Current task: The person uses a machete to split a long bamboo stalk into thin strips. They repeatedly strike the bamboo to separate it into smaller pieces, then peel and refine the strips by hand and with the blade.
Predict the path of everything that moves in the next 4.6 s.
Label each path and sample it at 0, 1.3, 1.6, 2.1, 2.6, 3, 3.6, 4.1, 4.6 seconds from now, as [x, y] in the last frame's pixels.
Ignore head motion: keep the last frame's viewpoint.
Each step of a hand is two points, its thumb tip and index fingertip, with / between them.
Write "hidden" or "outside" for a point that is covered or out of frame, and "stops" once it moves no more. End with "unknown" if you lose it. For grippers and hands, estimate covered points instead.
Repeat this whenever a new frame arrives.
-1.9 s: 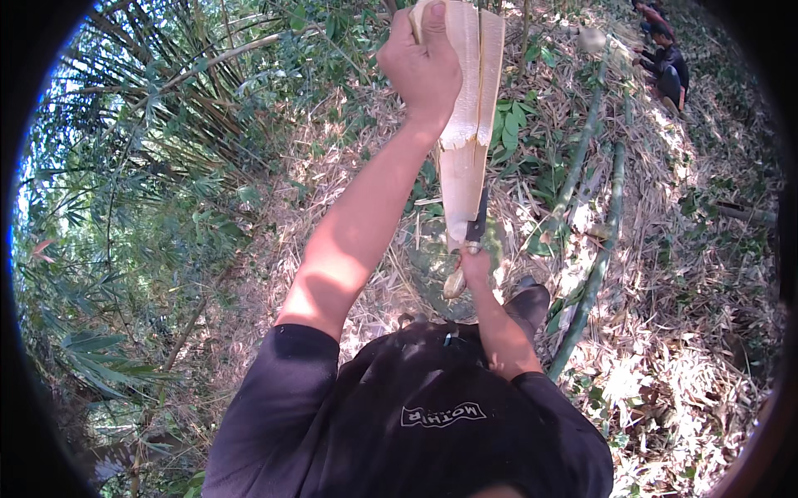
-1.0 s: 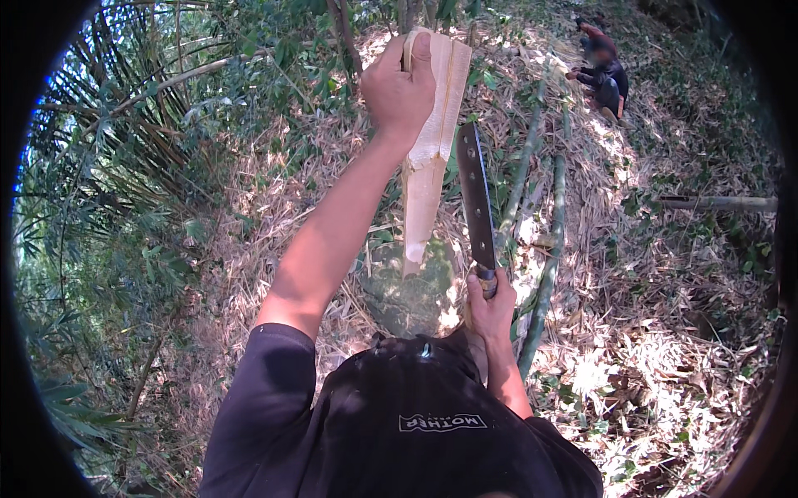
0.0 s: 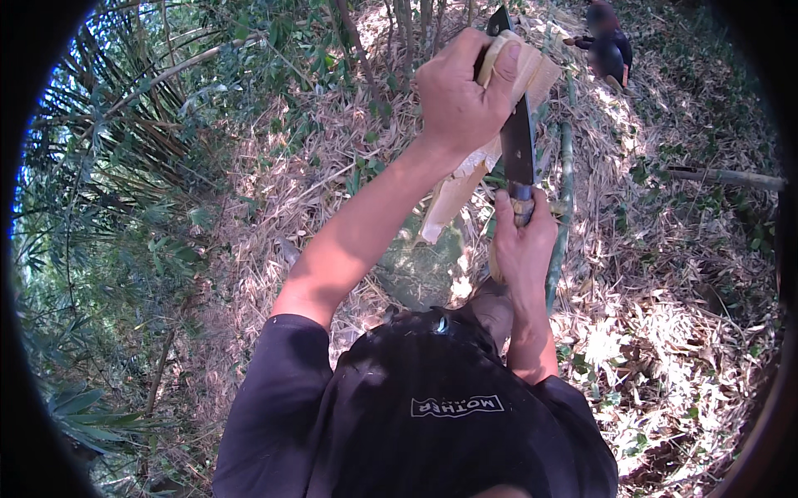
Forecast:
machete with wooden handle: [519, 156] [515, 190] [493, 206] [494, 195] [480, 194] [480, 180] [473, 183] [481, 196] [480, 198]
wide split bamboo slab: [480, 152] [508, 162] [515, 173] [522, 166] [508, 152] [512, 147] [514, 134] [529, 154] [532, 148]
left hand: [516, 44]/[489, 55] [544, 51]/[536, 13] [538, 96]/[535, 55] [547, 77]/[531, 23] [517, 105]/[506, 58] [513, 70]/[490, 19] [492, 95]/[471, 54] [514, 98]/[499, 49] [490, 120]/[477, 81]
right hand: [498, 199]/[514, 194] [507, 231]/[521, 226] [496, 240]/[506, 239] [495, 230]/[506, 227] [478, 222]/[489, 220] [480, 214]/[489, 215] [474, 213]/[484, 212] [480, 224]/[488, 226] [479, 225]/[485, 227]

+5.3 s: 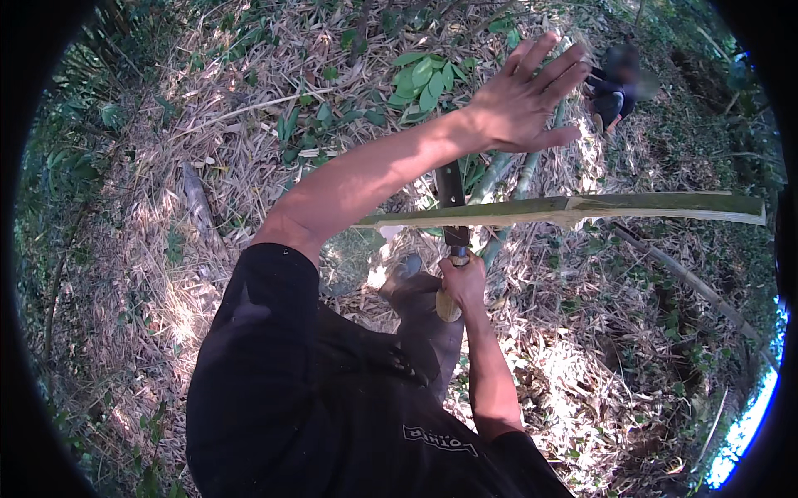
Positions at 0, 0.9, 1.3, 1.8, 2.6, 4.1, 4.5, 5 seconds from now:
machete with wooden handle: [455, 229] [397, 178] [410, 204] [425, 297] [405, 293] [467, 331] [462, 326] [465, 288]
wide split bamboo slab: [564, 209] [544, 153] [414, 88] [190, 116] [140, 12] [360, 85] stops
narrow bamboo strip: hidden [602, 288] hidden hidden hidden [383, 257] [369, 255] [325, 195]
left hand: [550, 149]/[563, 91] [570, 272]/[586, 132] [476, 101]/[464, 75] [124, 195]/[129, 159] unknown
right hand: [442, 259]/[454, 251] [399, 244]/[408, 240] [389, 240]/[389, 248] [410, 308]/[406, 312] [394, 315]/[390, 319] [455, 353]/[449, 352] [448, 343]/[444, 341] [446, 305]/[444, 307]

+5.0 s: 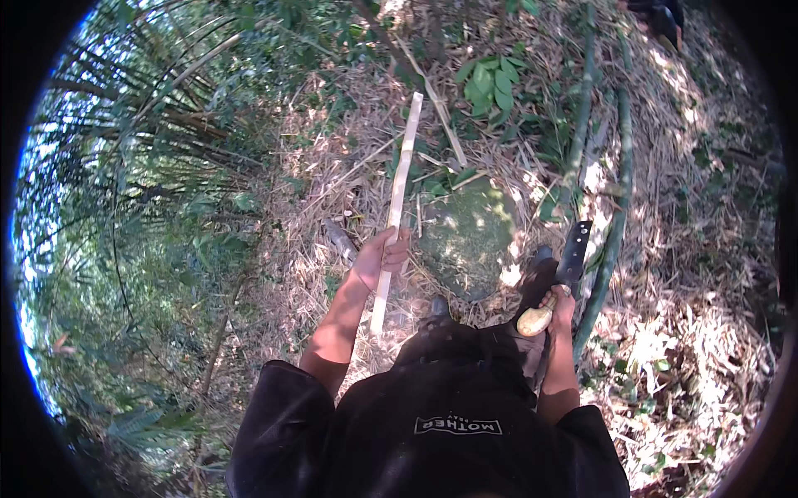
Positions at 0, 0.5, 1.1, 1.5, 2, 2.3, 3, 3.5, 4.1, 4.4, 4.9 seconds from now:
machete with wooden handle: [570, 264] [434, 233] [419, 236] [419, 237] [416, 234] [419, 233] [504, 225] [507, 224] [508, 232] [514, 240] [545, 246]
narrow bamboo strip: [398, 205] [334, 254] [332, 264] [333, 263] [336, 270] [335, 267] [297, 243] [298, 231] [298, 236] [331, 258] [366, 281]
left hand: [393, 228]/[406, 233] [317, 234]/[324, 236] [327, 248]/[338, 240] [345, 242]/[344, 246] [339, 253]/[350, 255] [339, 259]/[348, 254] [367, 294]/[372, 283] [379, 300]/[381, 286] [380, 296]/[383, 282] [372, 288]/[389, 274] [244, 254]/[266, 231]
right hand: [554, 285]/[553, 287] [445, 300]/[451, 287] [431, 316]/[439, 294] [434, 309]/[443, 291] [432, 312]/[440, 290] [436, 312]/[442, 290] [501, 282]/[498, 264] [508, 283]/[502, 269] [512, 293]/[504, 274] [517, 298]/[509, 273] [532, 322]/[534, 291]

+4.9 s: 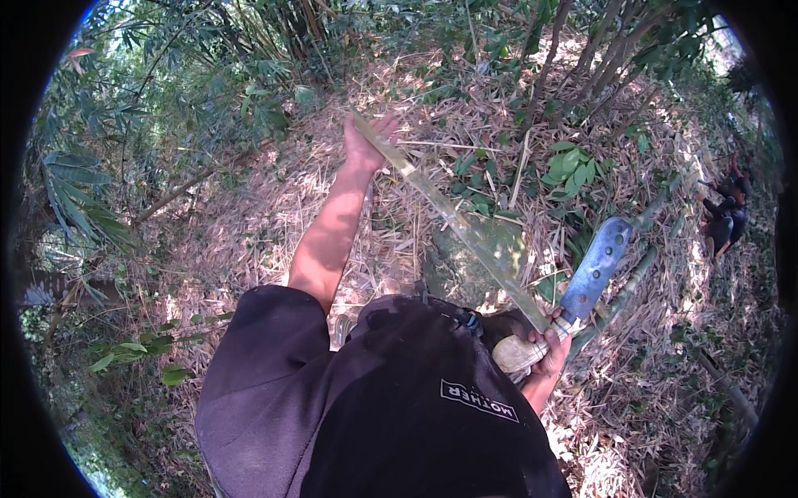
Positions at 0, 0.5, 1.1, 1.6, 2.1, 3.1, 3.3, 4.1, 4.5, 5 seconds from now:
machete with wooden handle: [589, 280] [568, 308] [546, 296] [549, 321] [556, 287] [528, 217] stops
narrow bamboo strip: [449, 214] [436, 177] [485, 189] [499, 218] [504, 234] [501, 238] stops
left hand: [347, 115]/[374, 117] [383, 82]/[410, 90] [499, 142]/[497, 145] [505, 192]/[507, 188] [513, 221]/[510, 212] [510, 233]/[504, 223] stops
right hand: [548, 330]/[556, 311] [542, 335]/[542, 341] [524, 340]/[527, 338] [517, 361]/[522, 360] [531, 325]/[530, 327] [518, 255]/[522, 263] stops

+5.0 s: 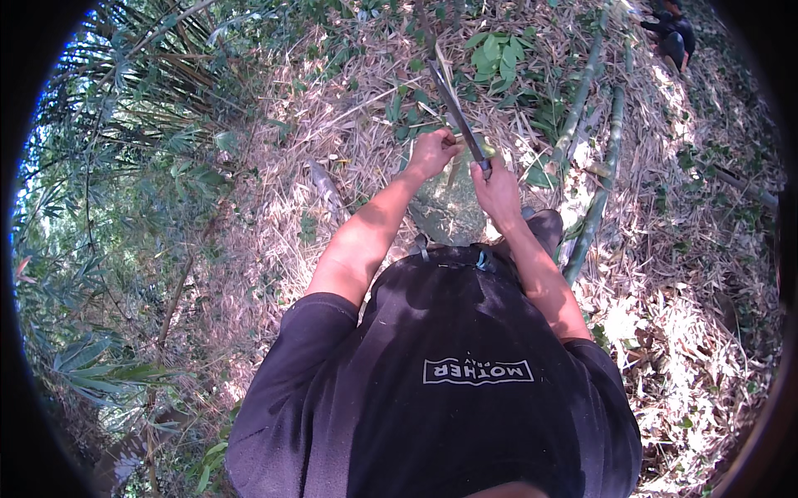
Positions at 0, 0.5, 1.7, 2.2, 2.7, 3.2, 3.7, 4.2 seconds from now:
machete with wooden handle: [463, 124] [462, 123] [470, 110] [481, 116] [492, 112] [493, 114] [512, 155] [517, 207]
narrow bamboo strip: [455, 159] [454, 160] [455, 153] [457, 159] [462, 156] [464, 157] [464, 176] [483, 206]
left hand: [463, 149]/[451, 143] [462, 148]/[451, 144] [443, 402]/[442, 344] outside [484, 489]/[524, 460] [501, 396]/[531, 348] [465, 192]/[473, 199] [490, 211]/[499, 219]
right hand: [474, 165]/[486, 169] [473, 164]/[485, 168] [481, 152]/[491, 156] [484, 152]/[493, 157] [493, 150]/[501, 157] [495, 153]/[503, 159] [513, 197]/[518, 203] [516, 249]/[523, 250]

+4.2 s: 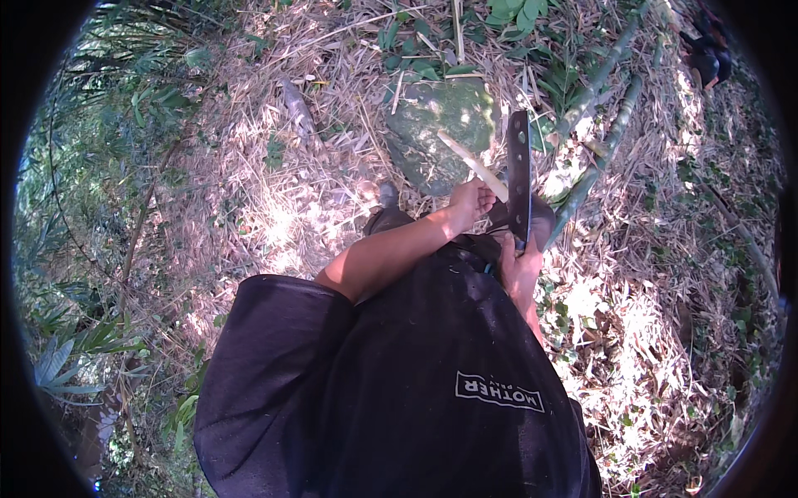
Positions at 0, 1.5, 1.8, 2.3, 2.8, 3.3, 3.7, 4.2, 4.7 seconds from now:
machete with wooden handle: [519, 187] [506, 199] [528, 184] [523, 175] [529, 171] [542, 173] [536, 166] [516, 153] [525, 160]
narrow bamboo strip: [476, 168] [441, 113] [401, 68] [355, 68] [370, 43] [306, 47] [308, 60] [374, 21] [503, 88]
left hand: [483, 176]/[490, 185] [442, 161]/[441, 170] [387, 153]/[385, 162] [364, 174]/[354, 184] [363, 176]/[357, 187] [364, 164]/[353, 174] [384, 146]/[377, 159] [358, 140]/[351, 147] [346, 153]/[344, 149]
right hand: [508, 234]/[514, 233] [501, 245]/[504, 247] [514, 228]/[511, 237] [511, 218]/[507, 225] [513, 216]/[511, 222] [520, 213]/[516, 217] [516, 206]/[512, 209] [504, 200]/[502, 199] [508, 202]/[506, 204]

